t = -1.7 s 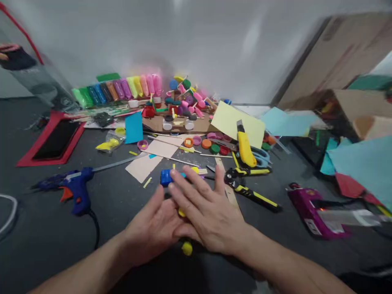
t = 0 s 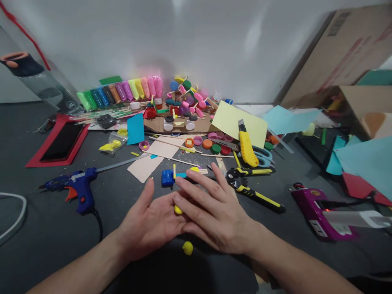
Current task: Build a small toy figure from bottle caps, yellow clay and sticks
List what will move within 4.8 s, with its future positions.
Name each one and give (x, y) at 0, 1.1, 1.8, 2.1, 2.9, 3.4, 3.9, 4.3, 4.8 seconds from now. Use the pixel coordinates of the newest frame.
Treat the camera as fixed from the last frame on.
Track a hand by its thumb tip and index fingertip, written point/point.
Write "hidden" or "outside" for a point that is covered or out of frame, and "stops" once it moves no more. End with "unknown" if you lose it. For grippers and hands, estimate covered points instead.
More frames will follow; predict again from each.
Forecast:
yellow clay piece: (178, 209) (178, 217) (183, 213) (184, 218) (183, 217) (187, 210) (180, 207) (180, 209) (177, 216)
left hand: (155, 174)/(198, 184) (164, 180)/(201, 194) (173, 189)/(203, 191) (175, 190)/(203, 198) (173, 190)/(202, 193) (189, 207)/(200, 187) (181, 193)/(193, 201) (182, 193)/(193, 200) (179, 188)/(194, 197)
right hand: (180, 228)/(173, 203) (179, 222)/(176, 211) (182, 216)/(179, 207) (184, 219)/(179, 215) (184, 220)/(178, 214) (187, 210)/(180, 202) (185, 214)/(181, 203) (184, 213)/(180, 204) (186, 217)/(179, 218)

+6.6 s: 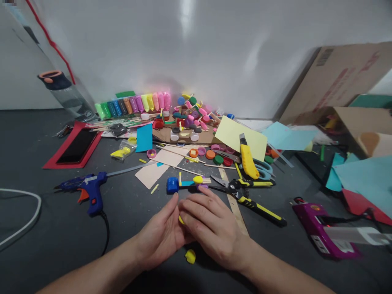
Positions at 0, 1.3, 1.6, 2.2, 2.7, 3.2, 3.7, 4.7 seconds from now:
yellow clay piece: (181, 220) (178, 217) (179, 220) (186, 221) (193, 210) (190, 208) stops
left hand: (184, 194)/(199, 200) (172, 187)/(198, 194) (172, 186)/(198, 195) (181, 193)/(200, 191) (193, 217)/(194, 207) (193, 212)/(192, 213) (191, 207)/(189, 210) (187, 207)/(187, 212)
right hand: (191, 222)/(179, 218) (186, 226)/(177, 223) (185, 223)/(178, 213) (187, 220)/(181, 219) (191, 210)/(187, 213) (190, 208)/(189, 212) stops

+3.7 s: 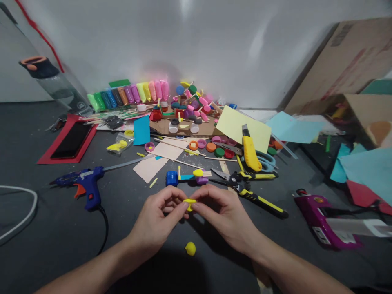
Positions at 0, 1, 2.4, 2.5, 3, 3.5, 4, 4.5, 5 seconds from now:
right hand: (189, 202)/(189, 204) (189, 201)/(188, 203) (189, 197)/(192, 208) (189, 196)/(191, 206) (189, 198)/(184, 192) (188, 208)/(182, 197) (186, 208)/(180, 199) (185, 209)/(179, 198) (191, 196)/(192, 203)

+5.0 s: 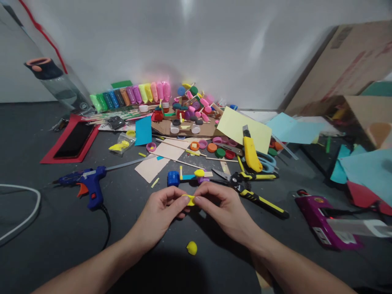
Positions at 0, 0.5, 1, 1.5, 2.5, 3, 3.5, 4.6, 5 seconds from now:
bottle cap and stick toy: (189, 177) (189, 177) (189, 177) (186, 176) (181, 178) stops
left hand: (193, 195)/(191, 202) (189, 192)/(188, 202) (193, 201)/(189, 207) (186, 194)/(184, 200) (194, 202)/(188, 210) (191, 197)/(187, 204) (189, 195)/(186, 202) (188, 194)/(184, 201) (187, 192)/(182, 200)
right hand: (192, 196)/(194, 203) (191, 197)/(192, 202) (211, 177)/(209, 163) (195, 191)/(196, 168) (193, 194)/(196, 205) stops

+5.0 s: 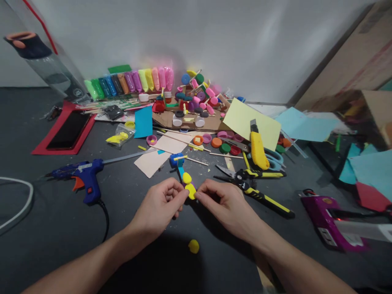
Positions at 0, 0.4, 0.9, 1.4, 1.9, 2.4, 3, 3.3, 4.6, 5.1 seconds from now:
left hand: (190, 190)/(185, 198) (191, 190)/(186, 195) (191, 189)/(186, 195) (190, 189)/(185, 195) (189, 188)/(186, 193) (188, 188)/(186, 193) (186, 188)/(185, 192) (187, 187)/(185, 193) (187, 186)/(187, 189) (186, 183)/(185, 188)
right hand: (196, 193)/(199, 203) (196, 191)/(200, 204) (196, 191)/(200, 204) (195, 189)/(196, 192) (196, 191)/(189, 189) (196, 192)/(188, 190) (198, 193)/(188, 187) (197, 193)/(186, 187) (189, 199)/(186, 189) (195, 196)/(190, 188)

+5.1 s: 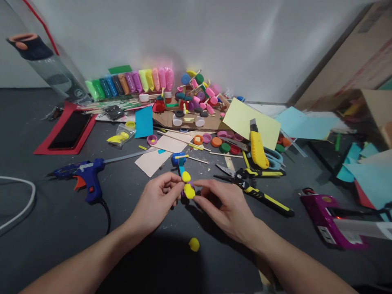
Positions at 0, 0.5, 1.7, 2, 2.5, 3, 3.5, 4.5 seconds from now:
yellow clay piece: (189, 191) (189, 191) (187, 192) (185, 192) (181, 196) (176, 194) (179, 190) (198, 185)
bottle cap and stick toy: (184, 174) (184, 174) (183, 175) (182, 175) (180, 178) (189, 182) (193, 182) (199, 184)
left hand: (186, 182)/(186, 187) (188, 194)/(184, 198) (182, 193)/(182, 200) (182, 194)/(176, 199) (168, 198)/(166, 199) (171, 191)/(178, 188) (181, 197)/(180, 189) (184, 193)/(188, 180)
right hand: (195, 195)/(190, 187) (194, 196)/(192, 193) (192, 197)/(191, 195) (197, 191)/(196, 191) (192, 192)/(188, 184) (188, 200)/(189, 200) (211, 173)/(217, 150) (195, 193)/(195, 176)

